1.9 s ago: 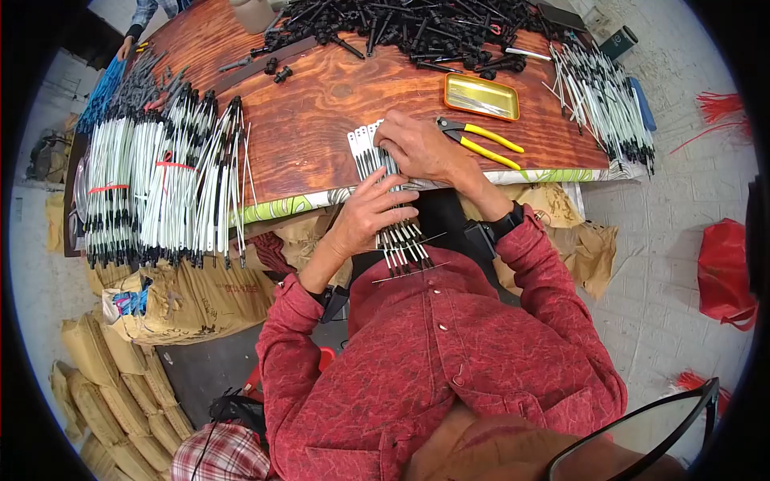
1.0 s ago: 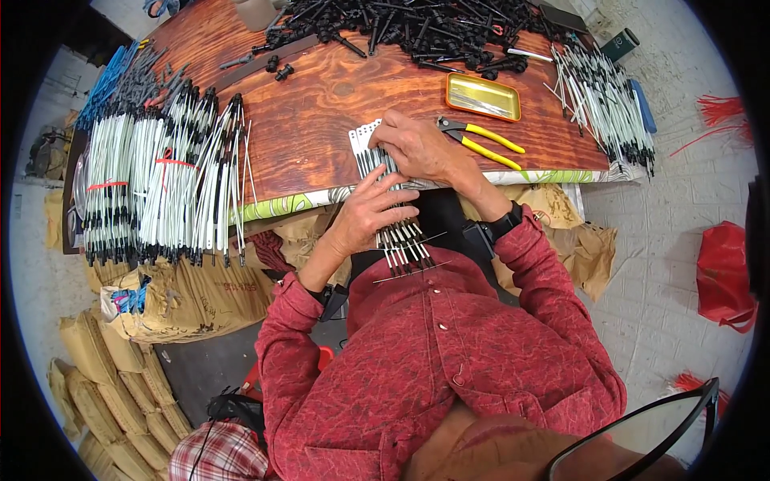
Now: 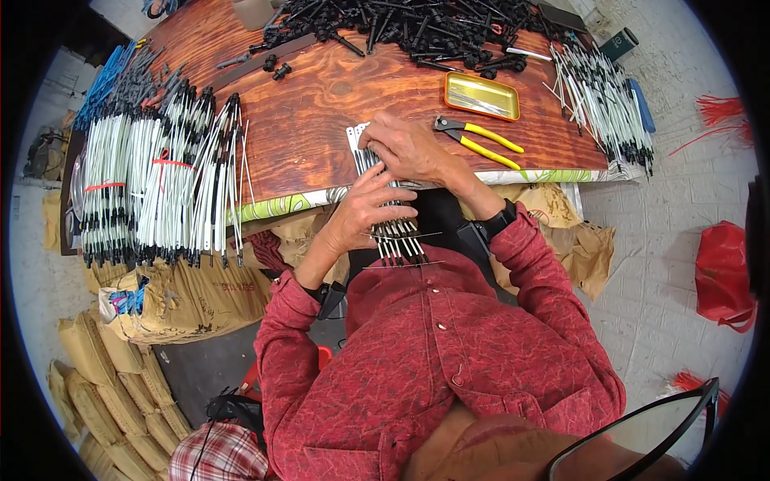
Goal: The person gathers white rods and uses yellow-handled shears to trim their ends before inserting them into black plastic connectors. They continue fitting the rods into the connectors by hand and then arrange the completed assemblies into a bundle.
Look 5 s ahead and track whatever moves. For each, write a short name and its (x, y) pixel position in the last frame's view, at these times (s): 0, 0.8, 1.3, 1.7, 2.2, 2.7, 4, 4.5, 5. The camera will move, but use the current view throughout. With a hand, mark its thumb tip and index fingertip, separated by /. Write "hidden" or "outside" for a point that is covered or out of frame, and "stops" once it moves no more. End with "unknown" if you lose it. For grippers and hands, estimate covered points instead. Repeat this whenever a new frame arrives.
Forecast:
bundle of white rods with black tips: (384, 195) (376, 196) (376, 194) (375, 194) (372, 192) (367, 190) (399, 155) (451, 109) (430, 131)
left hand: (399, 251)/(412, 210) (389, 253)/(407, 212) (381, 234)/(405, 211) (380, 236)/(402, 216) (386, 246)/(399, 208) (379, 247)/(394, 206) (416, 192)/(424, 179) (466, 138)/(472, 134) (444, 162)/(450, 152)
right hand: (374, 148)/(368, 145) (363, 150)/(356, 149) (363, 147)/(358, 146) (364, 149)/(359, 151) (363, 145)/(358, 144) (359, 144)/(354, 142) (413, 115)/(408, 110) (466, 87)/(462, 78) (424, 94)/(419, 89)

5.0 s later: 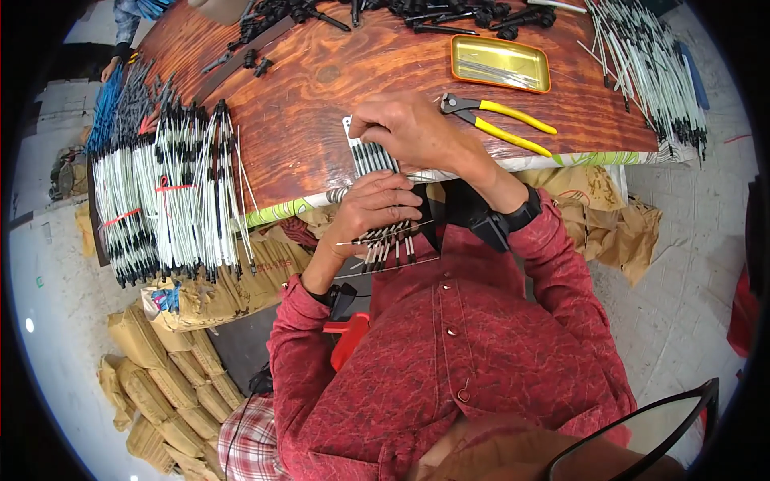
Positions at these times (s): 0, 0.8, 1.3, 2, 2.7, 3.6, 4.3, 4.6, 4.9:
bundle of white rods with black tips: (380, 190) (314, 259) (337, 267) (349, 314) (366, 470) (398, 365) (423, 380) (406, 385) (404, 429)
left hand: (405, 229)/(413, 212) (342, 299)/(345, 288) (364, 304)/(369, 295) (381, 329)/(385, 320) (400, 441)/(387, 423) (399, 360)/(394, 302) (378, 338)/(408, 299) (352, 365)/(382, 305) (345, 422)/(383, 347)
right hand: (369, 135)/(360, 129) (304, 217)/(278, 222) (321, 227)/(309, 230) (385, 353)/(361, 346) outside (367, 352)/(355, 331) (409, 354)/(378, 369) (366, 375)/(350, 356) (359, 439)/(332, 389)

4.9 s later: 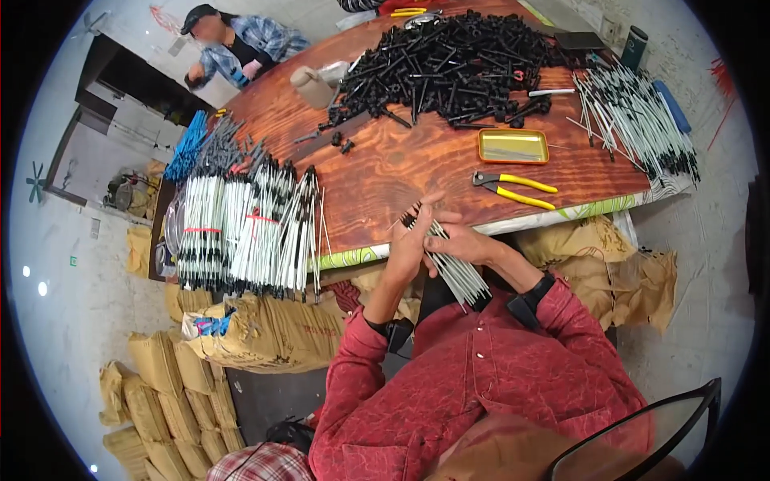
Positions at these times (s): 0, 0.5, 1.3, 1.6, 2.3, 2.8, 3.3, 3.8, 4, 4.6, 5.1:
bundle of white rods with black tips: (448, 257) (450, 255) (556, 191) (576, 153) (569, 131) (558, 172) (527, 216) (524, 221) (519, 222) (508, 229) (502, 231)
black plastic connector: hidden hidden hidden hidden (460, 68) (458, 104) (452, 153) (462, 165) (472, 177) (476, 192) (461, 191)
left hand: (424, 205)/(439, 195) (430, 195)/(445, 188) (524, 153)/(518, 139) (477, 73)/(466, 67) (468, 75)/(464, 67) (465, 106)/(463, 99) (452, 155)/(452, 147) (453, 164)/(456, 153) (463, 174)/(466, 162) (471, 196)/(471, 179) (459, 197)/(457, 174)
right hand: (425, 240)/(411, 235) (428, 233)/(424, 245) (545, 159)/(534, 175) (569, 129)/(560, 147) (565, 114)/(555, 131) (552, 149)/(543, 163) (518, 191)/(510, 205) (515, 192)/(505, 206) (513, 193)/(501, 207) (501, 201)/(490, 215) (494, 204)/(484, 217)

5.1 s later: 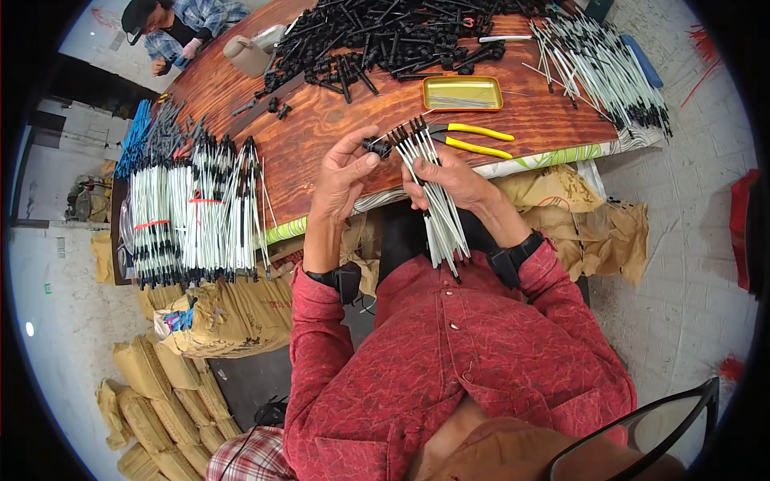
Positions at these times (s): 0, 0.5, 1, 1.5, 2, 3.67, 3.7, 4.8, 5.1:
bundle of white rods with black tips: (432, 195) (436, 194) (441, 187) (440, 189) (439, 182) (438, 181) (439, 180) (381, 189) (373, 200)
black plastic connector: (377, 148) (383, 143) (390, 135) (388, 140) (387, 131) (385, 137) (385, 137) (332, 145) (327, 155)
left hand: (374, 156)/(372, 127) (383, 153)/(383, 121) (384, 146)/(390, 122) (379, 150)/(386, 123) (389, 148)/(386, 115) (400, 151)/(386, 120) (400, 151)/(387, 120) (337, 156)/(324, 130) (331, 167)/(322, 140)
right hand: (417, 162)/(409, 178) (420, 162)/(409, 180) (423, 156)/(410, 174) (424, 159)/(409, 177) (419, 153)/(404, 169) (418, 158)/(409, 174) (418, 158)/(409, 174) (355, 162)/(354, 180) (346, 175)/(350, 193)

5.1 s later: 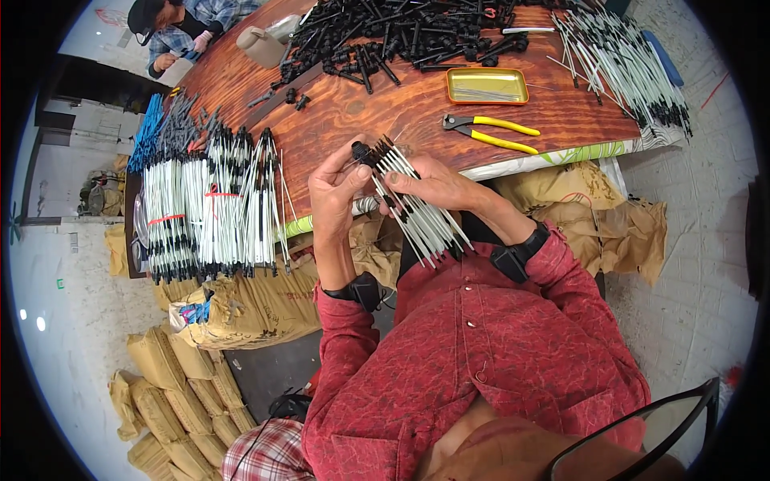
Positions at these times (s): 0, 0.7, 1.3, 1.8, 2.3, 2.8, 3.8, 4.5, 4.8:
bundle of white rods with black tips: (414, 203) (393, 215) (396, 229) (401, 231) (404, 233) (401, 232) (394, 224) (398, 232) (401, 235)
black plastic connector: (363, 153) (342, 169) (348, 182) (357, 190) (365, 192) (358, 195) (359, 188) (363, 197) (366, 206)
left hand: (368, 166)/(358, 137) (349, 183)/(339, 155) (350, 194)/(349, 169) (357, 198)/(358, 175) (366, 203)/(367, 182) (359, 207)/(360, 181) (357, 199)/(356, 178) (360, 209)/(363, 188) (359, 220)/(367, 196)
right hand: (386, 176)/(387, 194) (363, 194)/(377, 198) (370, 206)/(379, 219) (378, 211)/(385, 209) (384, 210)/(393, 213) (378, 212)/(388, 209) (376, 210)/(387, 205) (379, 217)/(387, 219) (384, 218)/(393, 223)

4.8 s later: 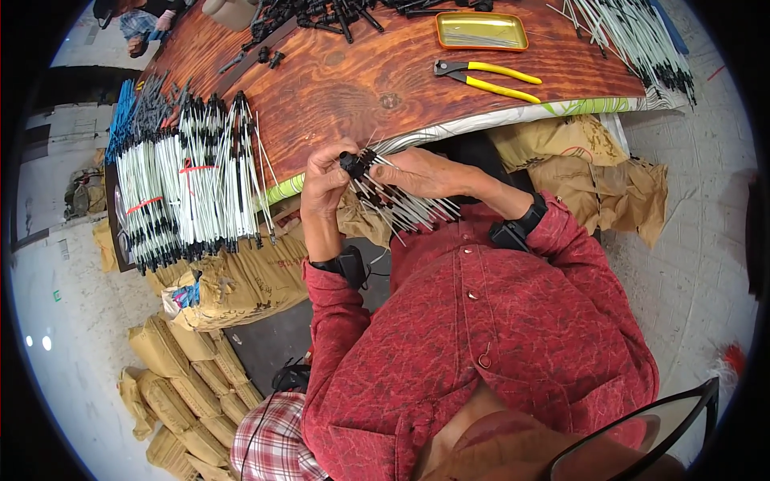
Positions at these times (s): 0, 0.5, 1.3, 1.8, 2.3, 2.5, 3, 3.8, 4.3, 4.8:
bundle of white rods with black tips: (397, 196) (405, 197) (409, 190) (403, 188) (418, 184) (416, 186) (394, 181) (394, 179) (403, 180) (417, 188)
black plastic connector: (350, 162) (364, 169) (370, 170) (363, 154) (372, 143) (370, 146) (342, 137) (351, 137) (363, 133) (376, 141)
left hand: (343, 180)/(352, 149) (358, 188)/(367, 158) (368, 176)/(373, 130) (364, 163)/(346, 118) (379, 158)/(371, 127) (381, 158)/(372, 131) (352, 149)/(348, 129) (358, 151)/(356, 125) (371, 140)/(370, 114) (392, 149)/(382, 122)
right hand: (375, 175)/(386, 181) (381, 186)/(395, 182) (389, 184)/(401, 178) (380, 179)/(389, 173) (391, 170)/(394, 165) (389, 171)/(395, 168) (371, 175)/(382, 160) (378, 162)/(395, 157) (387, 165)/(404, 161) (402, 173)/(418, 168)

